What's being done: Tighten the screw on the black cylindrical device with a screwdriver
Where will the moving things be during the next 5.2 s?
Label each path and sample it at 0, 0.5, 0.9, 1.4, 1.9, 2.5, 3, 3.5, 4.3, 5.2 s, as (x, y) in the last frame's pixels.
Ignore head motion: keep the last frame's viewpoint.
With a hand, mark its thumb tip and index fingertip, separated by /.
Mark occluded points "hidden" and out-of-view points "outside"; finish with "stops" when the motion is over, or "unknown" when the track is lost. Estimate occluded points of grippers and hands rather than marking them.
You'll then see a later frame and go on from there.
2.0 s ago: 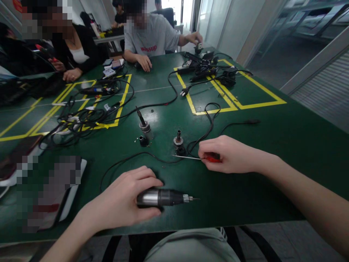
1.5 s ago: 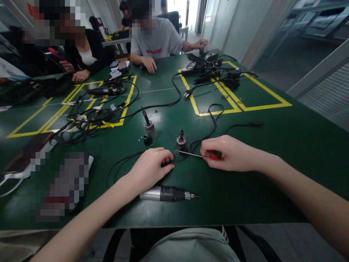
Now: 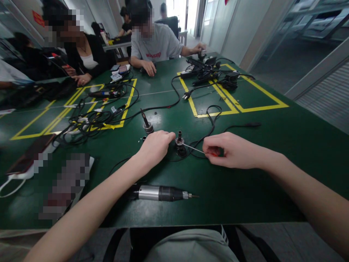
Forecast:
red and black handled screwdriver: (209, 153) (208, 157) (211, 155) (215, 161) (212, 157) (213, 159) (209, 160) (211, 159) (209, 158) (206, 157)
black and silver cylindrical device: (159, 193) (161, 194) (163, 177) (161, 174) (162, 167) (162, 171) (162, 168) stops
left hand: (163, 142)/(169, 143) (170, 201)/(173, 189) (169, 182)/(171, 175) (166, 183)/(165, 171) (167, 172)/(167, 165) (170, 175)/(170, 167) (171, 172)/(169, 165) stops
right hand: (210, 156)/(212, 158) (208, 162)/(211, 164) (210, 161)/(213, 162) (210, 165)/(214, 169) (208, 160)/(209, 166) (211, 163)/(203, 168) (210, 165)/(199, 165) (210, 165)/(206, 164) (208, 164)/(205, 164) (204, 160)/(203, 164)

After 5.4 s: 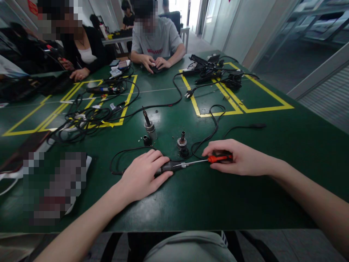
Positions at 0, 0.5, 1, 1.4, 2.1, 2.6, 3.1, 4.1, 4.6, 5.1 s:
right hand: (209, 165)/(206, 162) (206, 159)/(208, 166) (208, 164)/(203, 160) (204, 159)/(206, 165) (206, 157)/(203, 163) (206, 159)/(203, 162) (206, 158)/(203, 160) (206, 163)/(204, 162) (206, 159)/(203, 161) (205, 158)/(204, 165)

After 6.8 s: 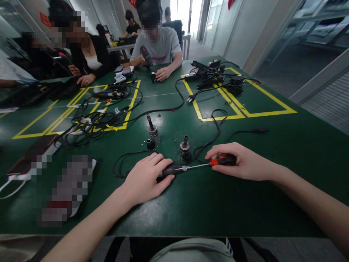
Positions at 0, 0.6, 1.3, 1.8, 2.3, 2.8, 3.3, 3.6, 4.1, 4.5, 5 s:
right hand: (210, 167)/(204, 162) (208, 169)/(205, 167) (207, 169)/(205, 171) (207, 171)/(203, 166) (208, 167)/(205, 167) (208, 162)/(203, 165) (207, 170)/(205, 170) (210, 163)/(203, 168) (207, 161)/(205, 167) (207, 167)/(206, 165) (207, 168)/(204, 163)

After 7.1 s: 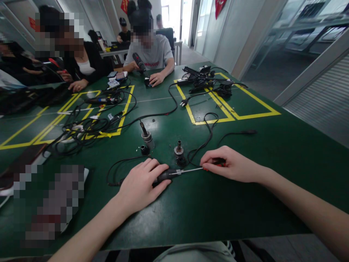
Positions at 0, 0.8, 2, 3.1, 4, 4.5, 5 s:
right hand: (200, 167)/(203, 172) (202, 171)/(201, 171) (203, 173)/(199, 170) (204, 167)/(199, 174) (203, 173)/(199, 169) (203, 170)/(199, 169) (202, 166)/(197, 171)

